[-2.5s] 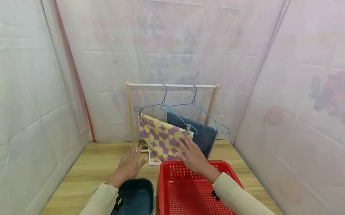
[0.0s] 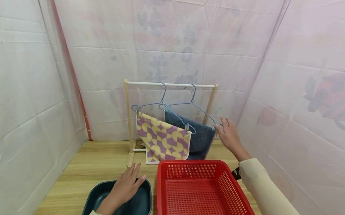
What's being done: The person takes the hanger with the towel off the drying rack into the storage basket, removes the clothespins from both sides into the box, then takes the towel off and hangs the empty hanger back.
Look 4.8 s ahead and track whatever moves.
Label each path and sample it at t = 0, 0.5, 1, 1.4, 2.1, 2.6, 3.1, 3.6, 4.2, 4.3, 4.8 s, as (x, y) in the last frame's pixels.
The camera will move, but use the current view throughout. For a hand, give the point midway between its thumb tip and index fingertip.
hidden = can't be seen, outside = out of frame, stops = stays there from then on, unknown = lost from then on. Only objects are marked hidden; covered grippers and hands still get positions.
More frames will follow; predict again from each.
blue wire hanger: (192, 103) (192, 103) (192, 103) (192, 104) (196, 99) (201, 95) (209, 95) (216, 92) (220, 90) (219, 91) (222, 94)
blue towel: (198, 135) (198, 136) (197, 136) (198, 136) (199, 132) (201, 130) (204, 131) (208, 132) (212, 131) (213, 132) (215, 134)
teal clothespin: (167, 109) (166, 110) (167, 109) (167, 110) (170, 105) (174, 102) (179, 101) (184, 99) (185, 99) (185, 99) (186, 102)
teal clothespin: (213, 127) (213, 128) (213, 128) (213, 129) (218, 125) (225, 123) (233, 124) (242, 122) (248, 122) (249, 122) (253, 126)
right hand: (225, 121) (225, 124) (223, 128) (223, 126) (229, 123) (237, 120) (246, 121) (256, 119) (263, 118) (264, 118) (267, 122)

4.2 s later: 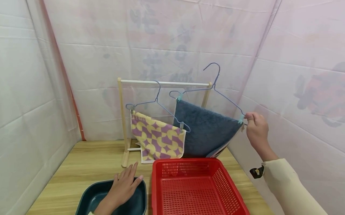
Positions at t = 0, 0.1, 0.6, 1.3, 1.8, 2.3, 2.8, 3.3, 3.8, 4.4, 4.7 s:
blue wire hanger: (213, 89) (213, 89) (216, 92) (225, 95) (225, 97) (235, 100) (235, 105) (231, 113) (217, 114) (207, 118) (203, 121)
blue towel: (205, 128) (205, 129) (207, 131) (213, 132) (216, 131) (224, 135) (225, 138) (227, 143) (218, 145) (210, 147) (204, 150)
teal clothespin: (180, 97) (180, 98) (181, 100) (185, 104) (186, 107) (192, 112) (191, 118) (188, 129) (178, 132) (168, 136) (165, 140)
teal clothespin: (241, 119) (242, 120) (245, 123) (256, 127) (256, 123) (267, 126) (269, 128) (267, 131) (254, 133) (243, 135) (238, 137)
right hand: (255, 115) (256, 116) (259, 120) (271, 124) (270, 119) (282, 122) (285, 123) (281, 127) (267, 128) (255, 131) (250, 134)

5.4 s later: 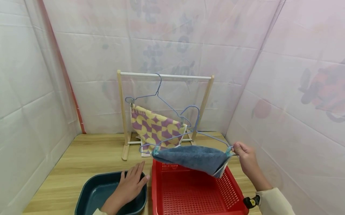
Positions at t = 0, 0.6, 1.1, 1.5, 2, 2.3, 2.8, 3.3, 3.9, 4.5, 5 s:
blue wire hanger: (195, 131) (194, 134) (194, 135) (193, 136) (192, 136) stops
teal clothespin: (156, 150) (158, 151) (158, 151) (158, 152) (157, 154) (157, 153) (158, 155) (158, 157) stops
teal clothespin: (229, 152) (227, 155) (226, 156) stops
left hand: (152, 171) (148, 166) (153, 161) (157, 157) (163, 157) stops
right hand: (241, 149) (239, 153) (238, 154) stops

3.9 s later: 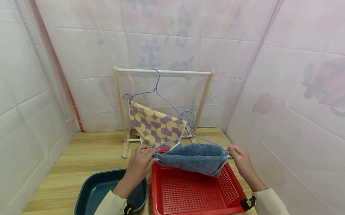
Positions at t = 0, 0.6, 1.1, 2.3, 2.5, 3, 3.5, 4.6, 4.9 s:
teal clothespin: (156, 155) (155, 155) (156, 156) (153, 155) (153, 155) (139, 160) (126, 173) (118, 188) (124, 187)
left hand: (163, 158) (162, 158) (163, 157) (160, 155) (159, 154) (146, 160) (133, 175) (126, 189) (126, 189)

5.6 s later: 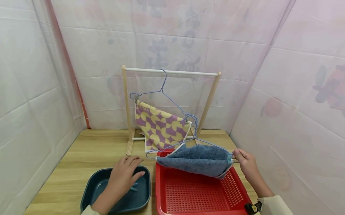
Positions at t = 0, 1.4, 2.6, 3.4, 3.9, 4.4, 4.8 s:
blue towel: (196, 160) (199, 160) (186, 157) (190, 158) (192, 158) stops
left hand: (148, 170) (194, 164) (220, 161) (233, 163) (238, 164) (241, 164) (242, 165)

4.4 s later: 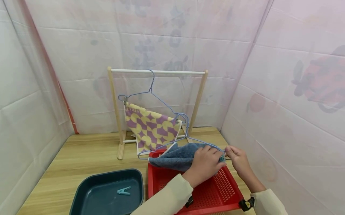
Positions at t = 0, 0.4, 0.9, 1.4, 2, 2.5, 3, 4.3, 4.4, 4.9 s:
teal clothespin: (222, 158) (222, 159) (223, 160) (222, 160) (222, 160) (222, 160) (212, 157) (176, 157) (172, 157) (159, 156)
left hand: (231, 160) (232, 160) (233, 161) (232, 161) (230, 162) (232, 162) (221, 159) (183, 159) (180, 160) (166, 159)

